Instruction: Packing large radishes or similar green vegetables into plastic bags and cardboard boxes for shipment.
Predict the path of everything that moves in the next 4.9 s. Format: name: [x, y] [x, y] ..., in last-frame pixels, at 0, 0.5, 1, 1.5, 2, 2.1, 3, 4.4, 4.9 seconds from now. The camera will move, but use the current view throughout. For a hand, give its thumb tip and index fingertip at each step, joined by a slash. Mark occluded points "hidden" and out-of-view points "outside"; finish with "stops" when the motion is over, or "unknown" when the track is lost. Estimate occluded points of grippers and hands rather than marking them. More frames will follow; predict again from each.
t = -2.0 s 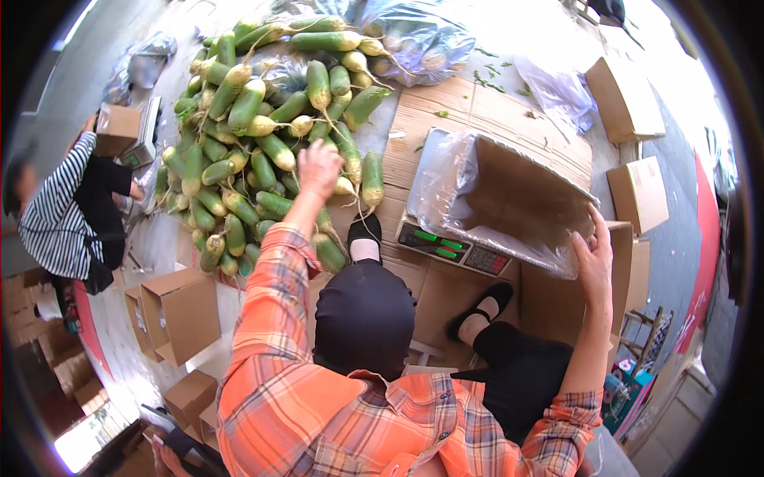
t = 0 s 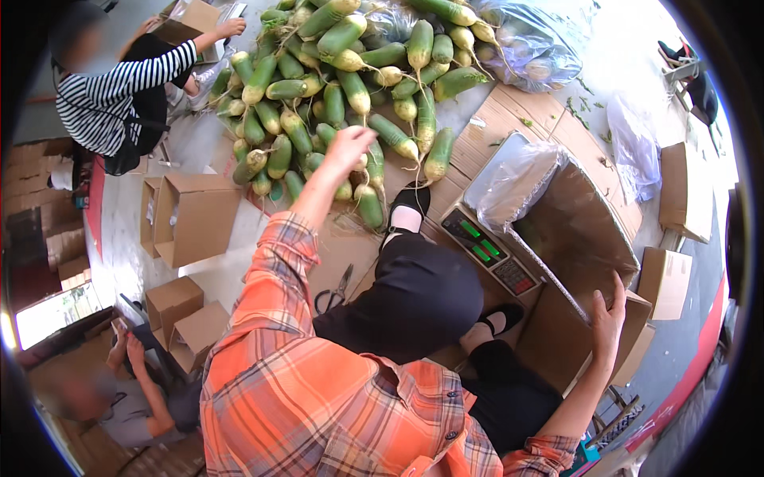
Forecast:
plastic-lined open cardboard box: [559, 233] [562, 237] [558, 233] [569, 252] [568, 228] stops
green radish with pale tip: [353, 91] [357, 96] [353, 105] [630, 260] [588, 235] [582, 232] [548, 214] stops
long green radish: [327, 17] [327, 17] [327, 17] [327, 17] [327, 17] [327, 17] [336, 28] [614, 231] [577, 233]
left hand: [374, 134]/[376, 137] [377, 135]/[367, 140] [326, 73]/[336, 70] [652, 250]/[643, 252] [554, 256]/[552, 248] [550, 248]/[550, 238] [388, 43]/[374, 18] [651, 181]/[644, 198] [558, 267]/[557, 266]

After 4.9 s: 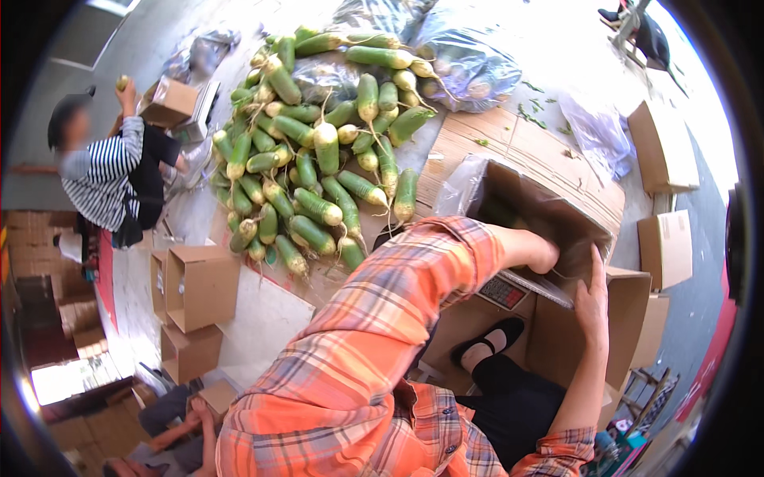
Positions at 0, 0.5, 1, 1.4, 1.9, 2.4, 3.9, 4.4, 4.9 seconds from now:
plastic-lined open cardboard box: [537, 227] [545, 229] [532, 231] [533, 239] [527, 233] [535, 233] [523, 243] [523, 251] [520, 248]
long green radish: [525, 230] [512, 239] [503, 245] stops
thick green radish with white tip: [326, 148] [326, 148] [327, 137] [334, 155] [330, 167] [555, 233] [509, 209] stops
left hand: [540, 269]/[541, 269] [548, 274]/[549, 268] [340, 103]/[333, 102] [333, 116]/[335, 117] [303, 131]/[312, 139] [588, 197]/[577, 215] [424, 127]/[426, 129] [431, 82]/[427, 66] [418, 88]/[411, 93]
right hand: [584, 283]/[594, 244] [587, 280]/[598, 248] [587, 279]/[599, 247] [588, 279]/[603, 251] [579, 273]/[595, 246] [574, 269]/[591, 242] [591, 270]/[602, 243] [606, 258]/[606, 251] [595, 252]/[596, 245]

